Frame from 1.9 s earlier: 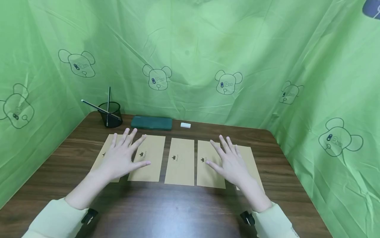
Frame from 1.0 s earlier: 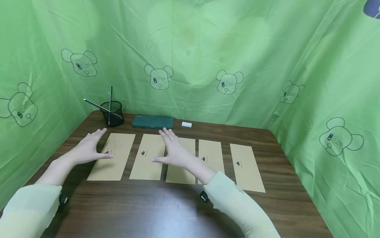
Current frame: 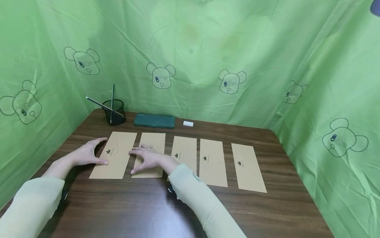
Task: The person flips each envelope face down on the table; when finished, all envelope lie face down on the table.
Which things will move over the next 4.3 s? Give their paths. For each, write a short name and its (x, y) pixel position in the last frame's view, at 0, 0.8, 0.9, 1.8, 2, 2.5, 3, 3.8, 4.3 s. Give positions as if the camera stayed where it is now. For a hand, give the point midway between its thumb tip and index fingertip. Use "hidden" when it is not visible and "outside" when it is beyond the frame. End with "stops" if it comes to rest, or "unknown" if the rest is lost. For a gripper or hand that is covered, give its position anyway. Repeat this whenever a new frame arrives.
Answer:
tan paper envelope: (114, 155) (115, 155) (115, 155) (115, 154) (117, 155) (119, 150) (129, 141) (131, 143) (126, 142)
left hand: (104, 151) (106, 146) (106, 145) (105, 144) (106, 144) (110, 137) (118, 127) (121, 126) (122, 127)

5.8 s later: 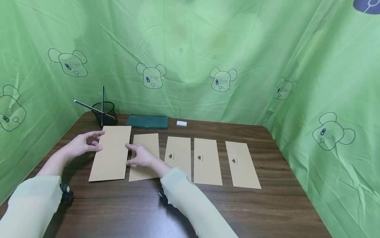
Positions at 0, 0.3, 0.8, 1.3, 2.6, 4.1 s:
left hand: (100, 140) (101, 145) (101, 149) (107, 144) (133, 143) (137, 135)
right hand: (122, 154) (120, 156) (118, 160) (122, 157) (153, 173) (152, 171)

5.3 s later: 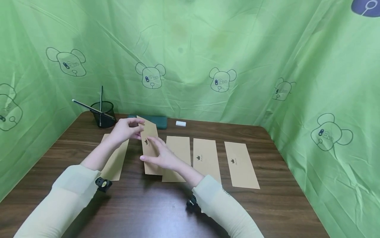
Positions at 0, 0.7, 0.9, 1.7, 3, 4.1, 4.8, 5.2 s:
tan paper envelope: (151, 147) (153, 146) (154, 145) (152, 150) (146, 152) (145, 156) stops
left hand: (142, 126) (146, 122) (146, 123) (143, 128) (136, 138) (139, 147) (158, 138) (166, 141)
right hand: (142, 147) (149, 143) (150, 144) (153, 146) (155, 151) (152, 158) (172, 160) (183, 167)

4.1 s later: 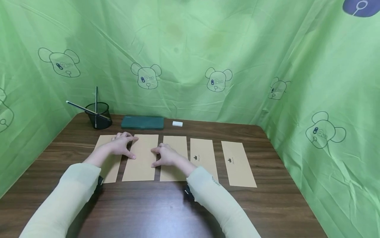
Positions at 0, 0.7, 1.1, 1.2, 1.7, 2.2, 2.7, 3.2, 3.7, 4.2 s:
tan paper envelope: (174, 158) (174, 158) (174, 158) (174, 158) (174, 158) (173, 158) (174, 157) (176, 156) (180, 152) (181, 148)
left hand: (135, 148) (155, 138) (163, 141) (164, 143) (165, 146) (167, 143) (167, 139) (167, 138) (172, 131) (175, 127)
right hand: (149, 159) (169, 161) (180, 167) (182, 169) (181, 171) (181, 172) (181, 172) (178, 162) (174, 148) (176, 142)

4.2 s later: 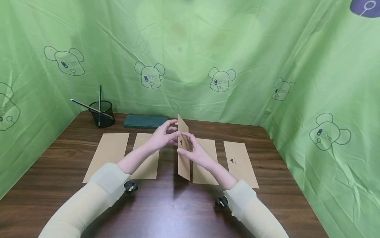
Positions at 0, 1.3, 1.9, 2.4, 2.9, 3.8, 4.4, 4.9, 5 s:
tan paper envelope: (183, 148) (181, 148) (181, 148) (176, 154) (175, 157) stops
left hand: (177, 126) (175, 134) (170, 137) (169, 144) (167, 150) (178, 147) (193, 147) stops
right hand: (178, 141) (184, 144) (190, 145) (185, 153) (183, 157) (193, 156) (211, 169) (212, 174) (212, 174)

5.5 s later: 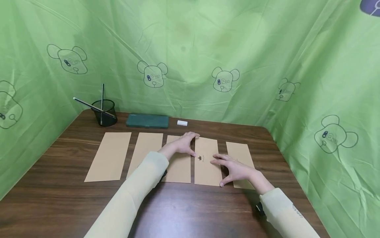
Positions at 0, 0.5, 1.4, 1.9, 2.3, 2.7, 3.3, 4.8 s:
tan paper envelope: (208, 161) (211, 161) (216, 159) (216, 160) (221, 156) (221, 154) (214, 159) (211, 162)
left hand: (198, 145) (199, 143) (207, 142) (212, 138) (208, 142) (207, 145) (203, 149) (204, 156)
right hand: (215, 175) (211, 161) (208, 147) (217, 145) (226, 144) (227, 144) (222, 153) (225, 157)

